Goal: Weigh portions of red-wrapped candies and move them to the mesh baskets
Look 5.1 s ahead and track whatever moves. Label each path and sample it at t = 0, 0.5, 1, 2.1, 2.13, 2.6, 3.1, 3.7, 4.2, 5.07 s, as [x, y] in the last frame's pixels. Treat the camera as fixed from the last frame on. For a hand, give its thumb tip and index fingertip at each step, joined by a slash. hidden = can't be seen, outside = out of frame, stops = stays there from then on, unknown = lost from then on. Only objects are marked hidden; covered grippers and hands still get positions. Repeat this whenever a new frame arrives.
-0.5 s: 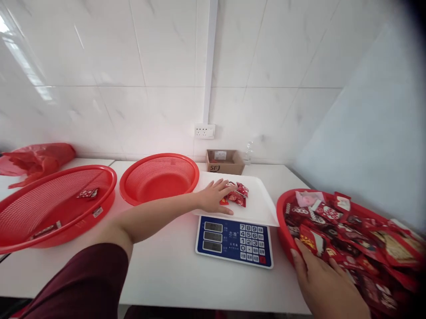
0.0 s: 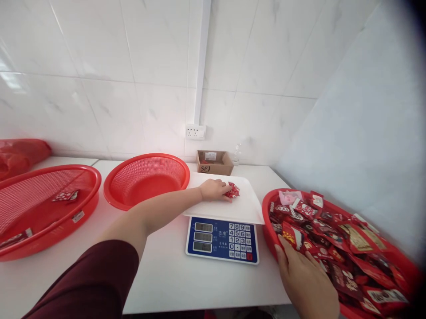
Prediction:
handful of red-and-white wrapped candies: [226, 190] [184, 172] [142, 190] stops
handful of red-wrapped candies: [232, 192] [232, 192] [232, 192] [233, 185] [231, 183] [168, 179] [154, 185] stops
red candy packet with yellow lettering: [292, 236] [292, 236] [292, 236] [292, 236] [292, 236] [292, 236] [292, 236] [292, 236] [292, 236] [303, 229]
left hand: [231, 202]/[227, 191] [191, 163]/[189, 165] [201, 208]/[210, 185] [238, 188]/[231, 185] [236, 187]/[229, 184] [175, 181]/[172, 177] [158, 202]/[172, 195] unknown
right hand: [279, 249]/[279, 236] [280, 250]/[279, 237] [280, 251]/[278, 239] [280, 249]/[275, 238] [280, 250]/[275, 238] [277, 249]/[273, 235] [276, 249]/[275, 237] [294, 245]/[296, 235] [281, 237]/[284, 214] [294, 216]/[296, 207]

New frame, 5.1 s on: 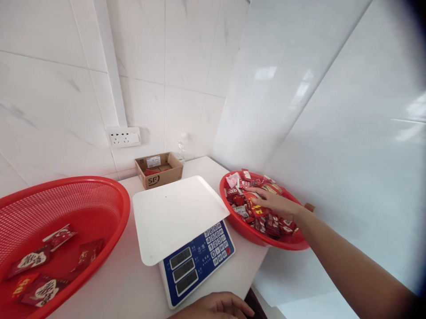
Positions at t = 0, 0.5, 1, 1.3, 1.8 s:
red candy packet with yellow lettering: [254, 206] [248, 206] [241, 209] stops
right hand: [250, 199]/[244, 190] [253, 201]/[248, 194] [245, 206]/[242, 201] [251, 210]/[247, 207] [254, 227]/[245, 205]

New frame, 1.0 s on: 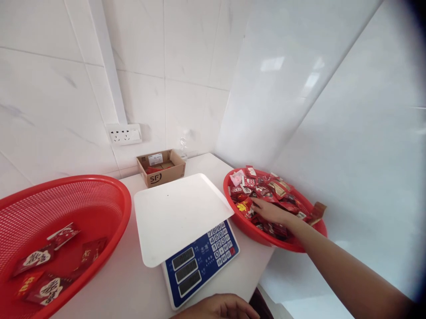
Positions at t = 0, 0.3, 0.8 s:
right hand: [249, 205]/[246, 199] [256, 209]/[251, 205] [259, 226]/[249, 203]

